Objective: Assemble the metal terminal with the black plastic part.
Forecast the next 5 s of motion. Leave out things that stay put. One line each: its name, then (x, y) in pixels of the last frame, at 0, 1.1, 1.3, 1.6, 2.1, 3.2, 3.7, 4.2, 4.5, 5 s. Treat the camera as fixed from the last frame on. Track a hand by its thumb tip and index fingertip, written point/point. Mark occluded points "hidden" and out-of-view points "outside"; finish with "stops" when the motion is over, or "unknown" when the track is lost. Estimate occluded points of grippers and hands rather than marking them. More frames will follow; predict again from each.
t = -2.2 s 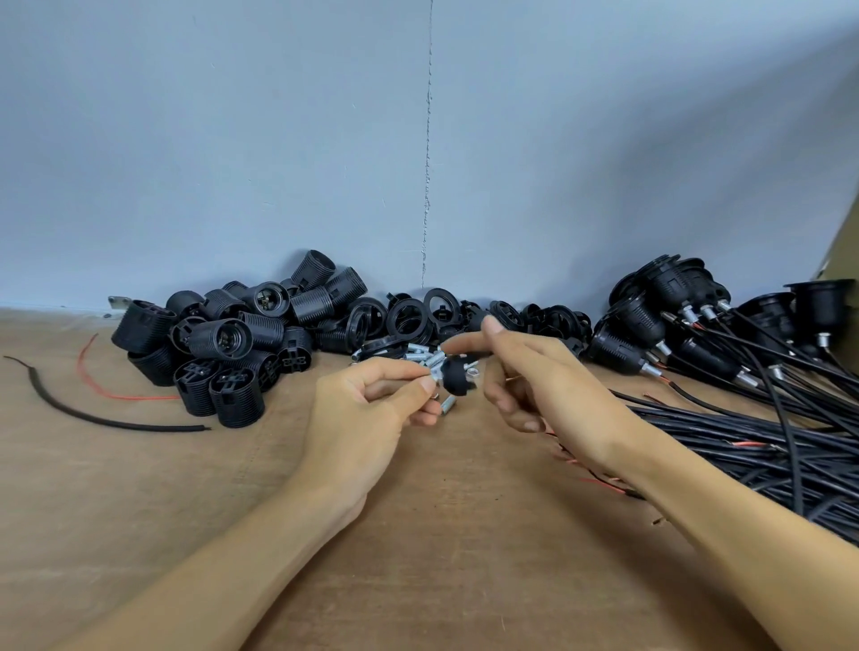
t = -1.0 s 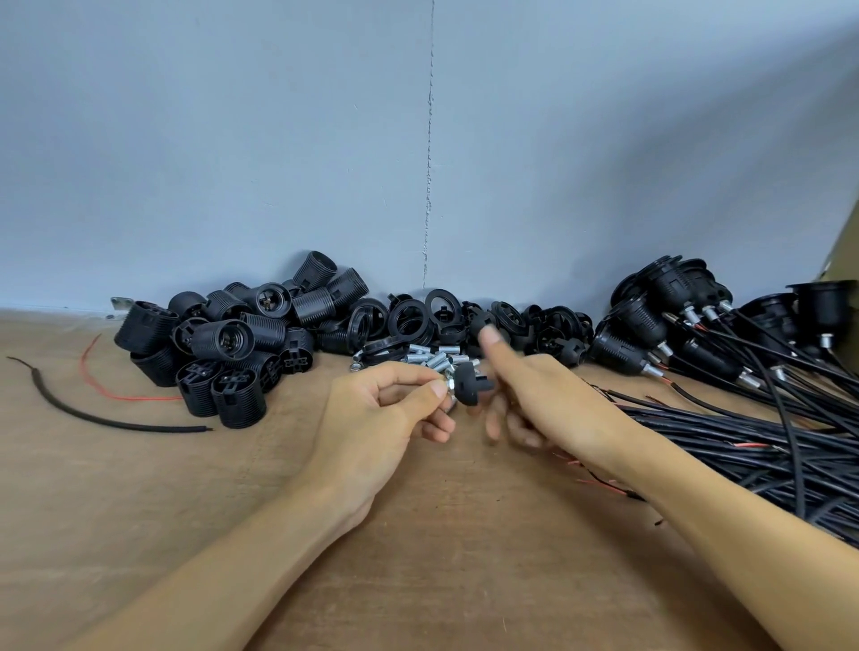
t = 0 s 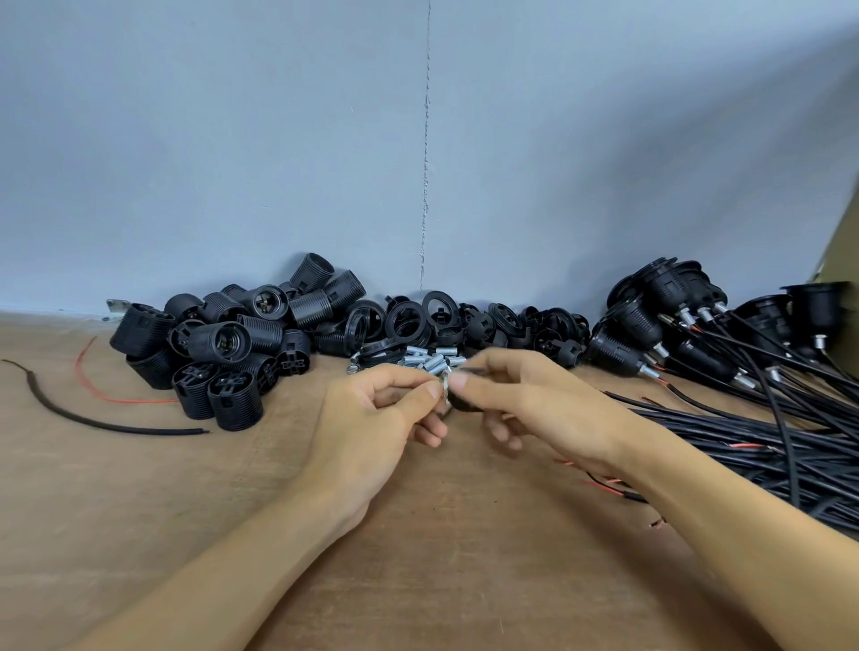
small black plastic cap: (460, 392) (465, 395) (455, 399) (465, 404) (477, 422) (465, 412) (422, 380) (434, 391) (437, 392) (431, 382)
silver threaded metal terminal: (444, 384) (448, 394) (438, 407) (441, 417) (456, 437) hidden hidden hidden hidden hidden
black cable with red and black leads: hidden hidden hidden hidden (575, 431) (489, 401) (479, 373) (621, 289) (634, 277) (650, 260)
left hand: (435, 394)/(445, 391) (454, 399)/(448, 383) (472, 407)/(457, 386) (484, 421)/(467, 386) (492, 444)/(473, 407) (479, 436)/(475, 402) (441, 379)/(443, 381) (444, 419)/(433, 367) (450, 416)/(436, 368) (445, 410)/(433, 363)
right hand: (445, 365)/(447, 392) (448, 357)/(461, 414) (447, 355)/(467, 424) (510, 350)/(500, 363) (530, 415)/(535, 414) (515, 314)/(520, 323) (512, 317)/(525, 333) (551, 297)/(540, 318) (529, 307)/(520, 325) (522, 303)/(519, 326)

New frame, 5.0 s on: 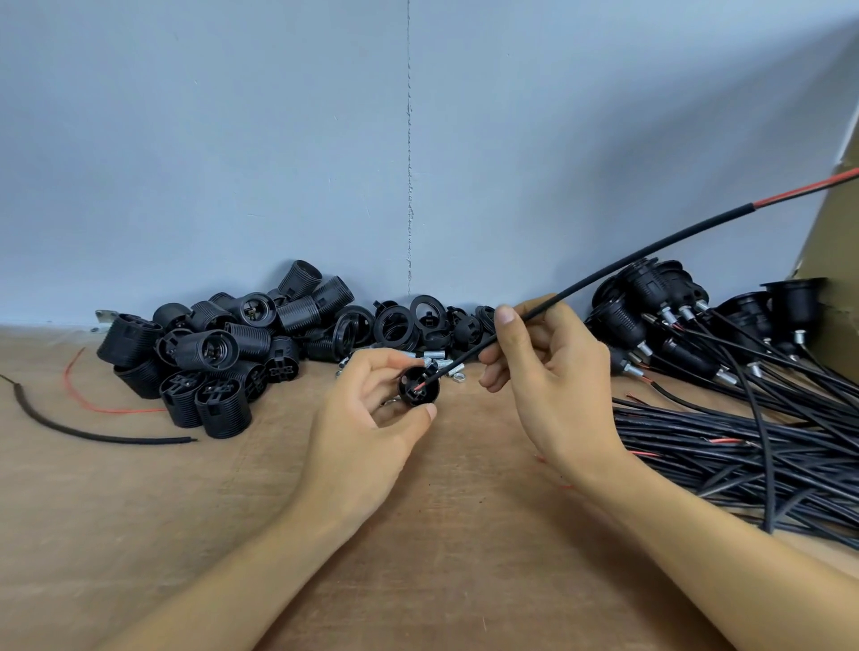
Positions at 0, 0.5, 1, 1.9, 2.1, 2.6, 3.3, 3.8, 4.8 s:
small black plastic cap: (417, 385) (416, 388) (452, 405) (436, 373) (433, 349) (457, 387) (440, 397) stops
silver threaded metal terminal: hidden hidden hidden hidden hidden (479, 399) (459, 403) (466, 417) hidden
black cable with red and black leads: (624, 262) (627, 280) (574, 202) (406, 351) (397, 347) (545, 401) (593, 398) (571, 401) (560, 402)
left hand: (432, 412)/(418, 366) (435, 409)/(412, 363) (473, 422)/(448, 375) (459, 382)/(442, 352) (431, 361)/(415, 343) (461, 407)/(445, 368) (442, 420)/(434, 383) (404, 430)/(409, 394) (400, 409)/(417, 411)
right hand: (503, 305)/(501, 328) (499, 313)/(496, 329) (498, 290)/(500, 330) (445, 330)/(428, 365) (458, 329)/(484, 388) (557, 365)/(572, 364) (449, 362)/(481, 415) (428, 411)/(416, 391) (394, 374)/(386, 361)

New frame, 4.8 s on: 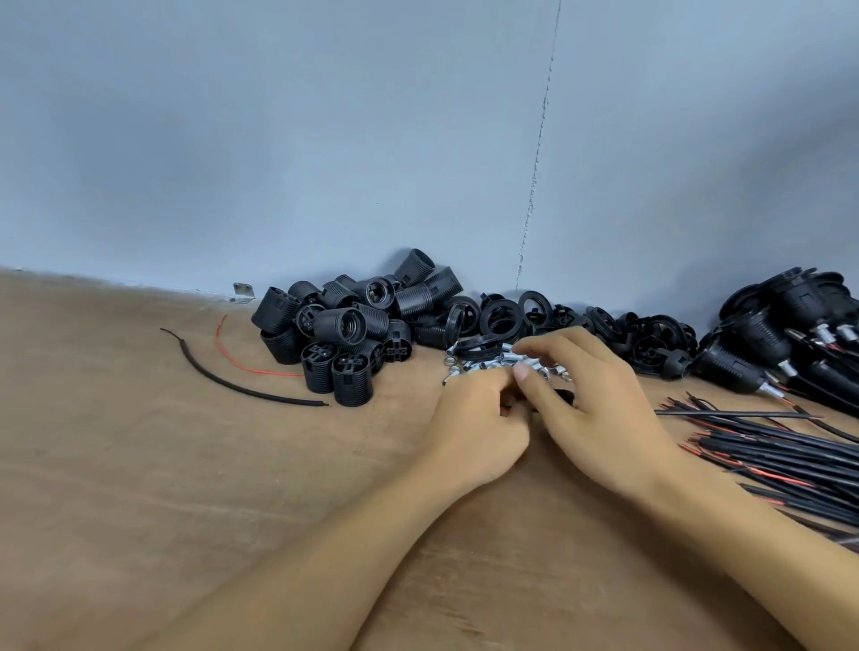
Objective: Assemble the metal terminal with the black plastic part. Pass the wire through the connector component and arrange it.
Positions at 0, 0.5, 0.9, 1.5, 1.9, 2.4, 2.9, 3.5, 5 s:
small black plastic cap: (562, 399) (564, 402) (565, 404) (566, 408) (591, 395) (632, 434) (641, 447) (653, 464) (654, 465)
black cable with red and black leads: (698, 413) (708, 412) (716, 412) (729, 410) (742, 409) (755, 425) (763, 441) (820, 457) (822, 461)
black threaded lamp socket body: (340, 326) (337, 320) (383, 292) (524, 365) (499, 356) (514, 385) (529, 388) (554, 411) (545, 405)
right hand: (523, 365)/(510, 351) (325, 322)/(343, 299) (398, 281)/(401, 283) (536, 366)/(533, 348) (560, 405)/(542, 385) (587, 442)/(594, 441) (568, 462)/(565, 465) (602, 415)/(602, 420) (590, 407)/(597, 411)

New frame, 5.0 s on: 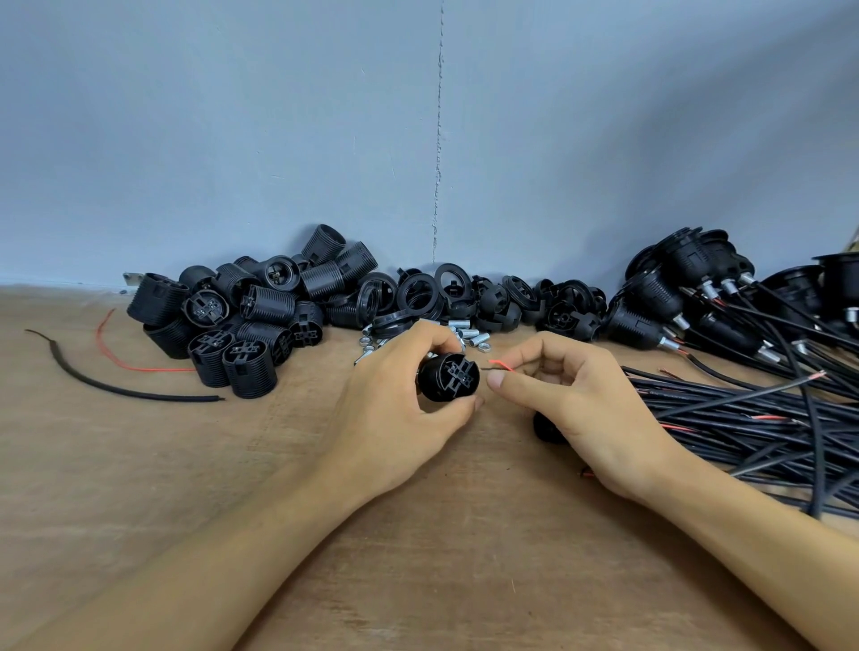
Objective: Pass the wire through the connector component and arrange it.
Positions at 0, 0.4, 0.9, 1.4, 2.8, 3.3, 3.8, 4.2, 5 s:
small black plastic cap: (548, 427) (542, 431) (544, 417) (545, 402) hidden (545, 392) (553, 439) (558, 433) (557, 405)
black threaded lamp socket body: (448, 377) (448, 377) (449, 385) (452, 394) (463, 393) (465, 394) (456, 391) stops
left hand: (481, 395)/(461, 355) (482, 393)/(462, 354) (481, 394)/(474, 363) (490, 407)/(473, 363) (495, 403)/(481, 373) (497, 405)/(479, 374) (494, 414)/(474, 368) (495, 414)/(474, 357) (489, 421)/(467, 367)
right hand: (490, 376)/(496, 379) (483, 377)/(491, 388) (489, 383)/(491, 391) (492, 391)/(489, 408) (493, 380)/(494, 394) (494, 381)/(498, 407) (489, 392)/(486, 383) (499, 396)/(500, 395) (497, 386)/(503, 391)

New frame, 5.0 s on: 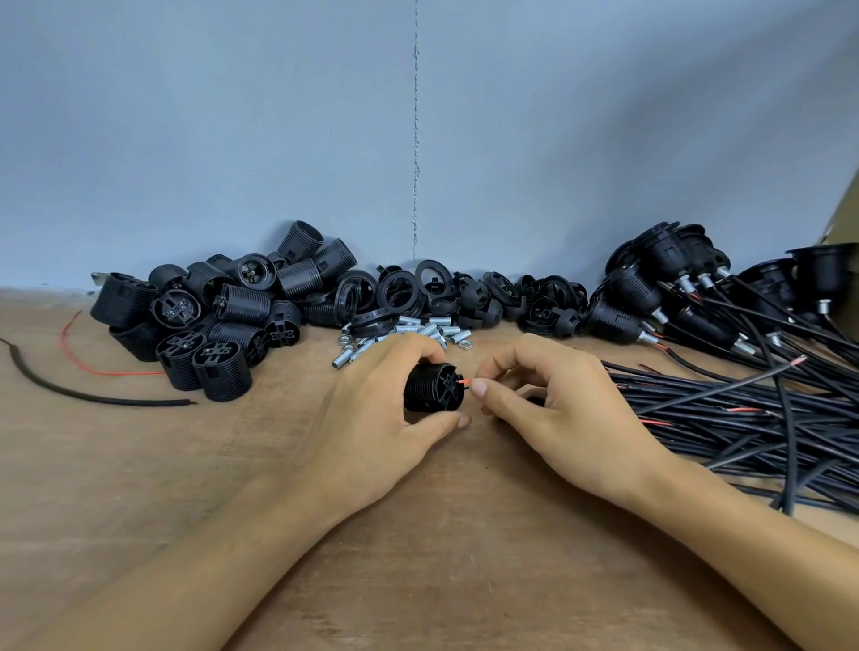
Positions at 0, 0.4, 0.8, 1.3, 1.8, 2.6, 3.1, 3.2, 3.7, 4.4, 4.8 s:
black threaded lamp socket body: (434, 388) (435, 391) (436, 391) (436, 390) (438, 402) (437, 405) (440, 406) (441, 407) (436, 405) (442, 407) (444, 407)
left hand: (468, 419)/(444, 365) (476, 419)/(451, 366) (476, 418)/(454, 367) (476, 419)/(454, 366) (475, 426)/(454, 381) (482, 432)/(462, 391) (483, 428)/(460, 408) (482, 430)/(461, 410) (479, 428)/(463, 406) (484, 428)/(461, 414) (484, 430)/(463, 414)
right hand: (475, 384)/(480, 389) (473, 389)/(480, 397) (475, 392)/(482, 401) (474, 394)/(481, 400) (469, 400)/(476, 405) (474, 395)/(475, 409) stops

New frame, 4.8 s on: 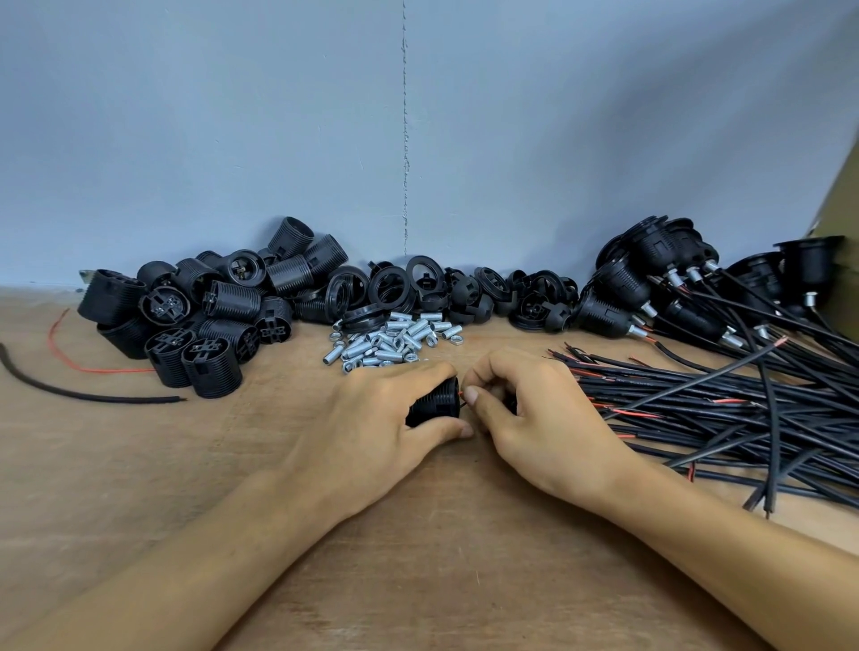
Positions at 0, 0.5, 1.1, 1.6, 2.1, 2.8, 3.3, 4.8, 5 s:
small black plastic cap: (510, 401) (511, 396) (487, 389) (483, 384) (492, 366) (500, 371) (501, 373) (501, 384) (503, 380)
black cable with red and black leads: (648, 397) (650, 399) (685, 396) (677, 388) (669, 395) (672, 395) stops
black threaded lamp socket body: (434, 401) (429, 397) (406, 365) (413, 371) (422, 378) (427, 382) (427, 384) (427, 392) (431, 397)
left hand: (473, 423)/(453, 408) (470, 415)/(452, 394) (452, 386)/(436, 336) (448, 394)/(430, 347) (455, 405)/(427, 349) (466, 410)/(432, 357) (468, 414)/(432, 357) (466, 423)/(446, 370) (471, 428)/(450, 372)
right hand: (470, 391)/(465, 402) (469, 384)/(464, 400) (468, 407)/(466, 367) (471, 379)/(461, 370) (471, 368)/(470, 380) (468, 372)/(463, 376) (469, 378)/(463, 384) (470, 390)/(469, 398) (468, 384)/(470, 394)

